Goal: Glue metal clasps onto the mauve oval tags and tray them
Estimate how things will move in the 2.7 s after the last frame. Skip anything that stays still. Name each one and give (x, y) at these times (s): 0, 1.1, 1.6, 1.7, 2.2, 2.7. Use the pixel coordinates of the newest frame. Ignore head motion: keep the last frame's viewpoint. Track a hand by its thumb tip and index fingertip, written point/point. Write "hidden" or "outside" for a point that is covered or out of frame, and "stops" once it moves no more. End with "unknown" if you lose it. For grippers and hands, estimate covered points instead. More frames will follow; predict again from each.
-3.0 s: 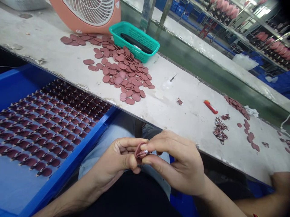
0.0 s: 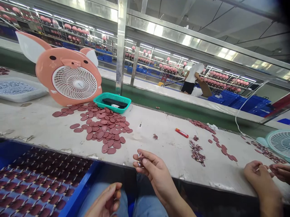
mauve oval tag: (141, 161) hidden hidden hidden (146, 165) (144, 166)

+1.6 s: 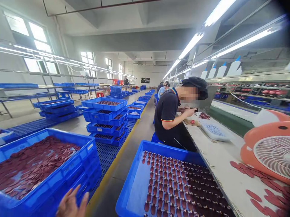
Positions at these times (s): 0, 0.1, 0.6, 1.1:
left hand: (87, 189)/(83, 186) (122, 188)/(121, 177) unknown

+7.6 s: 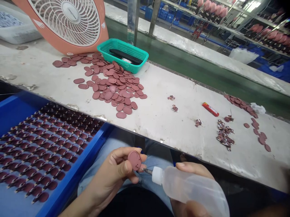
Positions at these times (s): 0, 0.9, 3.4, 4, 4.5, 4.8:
translucent glue bottle: (190, 189) (187, 193) (153, 84) stops
mauve oval tag: (134, 160) (129, 163) hidden (124, 168) stops
small metal clasp: (171, 98) (171, 98) (170, 100) (133, 164) (129, 169) (128, 172)
right hand: (185, 195)/(176, 171) (185, 211)/(177, 171) (166, 103)/(165, 101) (130, 173)/(130, 166) (129, 179)/(128, 171) (127, 181)/(127, 174)

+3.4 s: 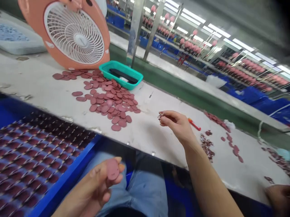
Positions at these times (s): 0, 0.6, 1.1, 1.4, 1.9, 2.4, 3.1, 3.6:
mauve oval tag: hidden (119, 181) (119, 182) (119, 183) (120, 186) (118, 187) (112, 187) (103, 191)
small metal clasp: (161, 116) (129, 175) (126, 181) (124, 184) (123, 194) (124, 190) (115, 193) (109, 191)
right hand: (158, 119)/(157, 117) (126, 186)/(126, 178) (125, 192)/(124, 182) (123, 193)/(123, 186) (124, 204)/(122, 195) outside/(118, 182) (117, 200)/(111, 196) (110, 199)/(106, 193)

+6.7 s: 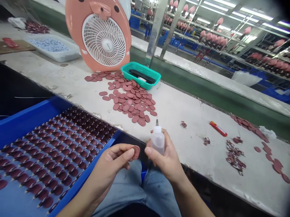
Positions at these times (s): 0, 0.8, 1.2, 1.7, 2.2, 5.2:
translucent glue bottle: (158, 142) (170, 172) (190, 200) (185, 197) (187, 198) (170, 109)
mauve oval tag: (135, 153) (126, 168) (135, 168) (136, 170) (134, 169) (142, 160)
left hand: (135, 150)/(135, 150) (123, 170)/(130, 162) (136, 172)/(138, 160) (138, 175)/(139, 161) (137, 172)/(138, 161) (144, 161)/(143, 157)
right hand: (145, 149)/(152, 134) (165, 179)/(164, 162) (193, 205)/(180, 175) (175, 210)/(171, 177) (175, 207)/(172, 177) (201, 120)/(197, 119)

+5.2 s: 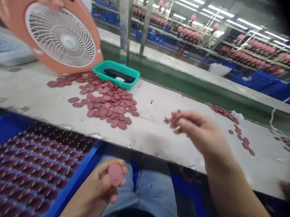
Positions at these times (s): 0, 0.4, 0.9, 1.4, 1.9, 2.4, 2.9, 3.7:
mauve oval tag: (115, 174) (108, 209) (105, 212) (103, 211) (101, 208) (102, 206) (99, 206) (96, 198)
small metal clasp: (174, 121) (118, 201) (112, 215) outside (106, 216) (109, 209) (104, 212) (101, 202)
left hand: (113, 177)/(119, 167) (101, 215)/(117, 198) (101, 216)/(117, 201) (99, 216)/(112, 208) (99, 210)/(109, 209) (95, 214)/(107, 204) (99, 209)/(113, 193) (95, 197)/(109, 186)
right hand: (174, 118)/(171, 117) (119, 211)/(115, 203) outside/(110, 216) outside outside outside/(95, 198) outside (102, 208)/(97, 213)

